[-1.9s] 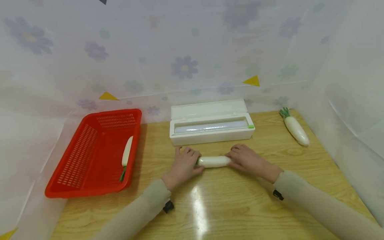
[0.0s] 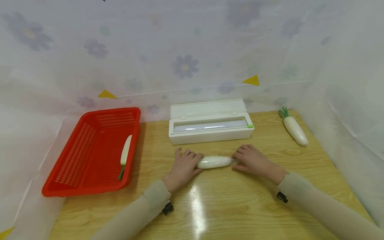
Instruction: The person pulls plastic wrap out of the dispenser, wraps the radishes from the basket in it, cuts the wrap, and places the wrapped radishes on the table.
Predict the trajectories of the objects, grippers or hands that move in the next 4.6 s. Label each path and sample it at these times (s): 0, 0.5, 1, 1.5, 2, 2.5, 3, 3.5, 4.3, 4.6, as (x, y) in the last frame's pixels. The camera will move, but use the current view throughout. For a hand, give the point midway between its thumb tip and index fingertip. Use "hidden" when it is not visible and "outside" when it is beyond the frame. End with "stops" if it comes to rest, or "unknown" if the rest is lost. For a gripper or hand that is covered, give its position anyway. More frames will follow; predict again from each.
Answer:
right hand: (234, 164) (234, 160) (235, 158) (232, 155) (229, 158) (229, 159) (229, 157) (234, 155) stops

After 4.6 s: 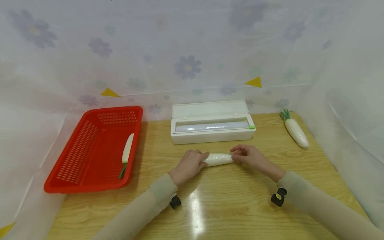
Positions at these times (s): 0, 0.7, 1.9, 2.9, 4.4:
left hand: (211, 159) (210, 157) (185, 161) (185, 160) (196, 156)

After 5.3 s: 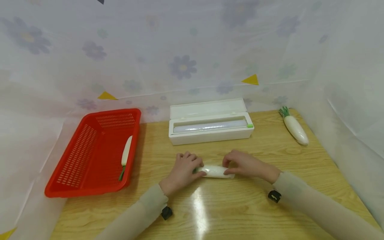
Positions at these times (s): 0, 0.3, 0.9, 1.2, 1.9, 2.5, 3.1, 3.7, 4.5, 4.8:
white radish with green leaves: (213, 171) (213, 174) (214, 174) (228, 169) (285, 144) (276, 122) (275, 126) (273, 126) stops
left hand: (206, 172) (206, 174) (203, 167) (192, 158) (184, 156) (183, 157) (183, 156) (183, 156) (179, 132) (180, 133)
right hand: (226, 171) (223, 174) (226, 174) (242, 170) (295, 150) (280, 131) (280, 132) (279, 126) (245, 127) (244, 128)

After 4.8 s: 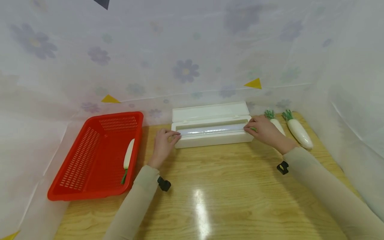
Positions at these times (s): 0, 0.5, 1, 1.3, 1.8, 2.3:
left hand: (182, 136) (181, 133) (182, 130) (181, 128) (180, 125) unknown
right hand: (247, 131) (246, 128) (245, 127) (246, 124) (246, 120) unknown

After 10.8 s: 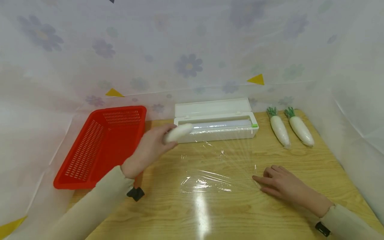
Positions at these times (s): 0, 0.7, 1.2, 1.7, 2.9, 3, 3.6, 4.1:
white radish with green leaves: (175, 134) (224, 164) (224, 165) (223, 167) (222, 167) stops
left hand: (179, 136) (231, 166) (232, 168) (229, 168) (222, 167) (222, 167) (206, 177) (193, 192)

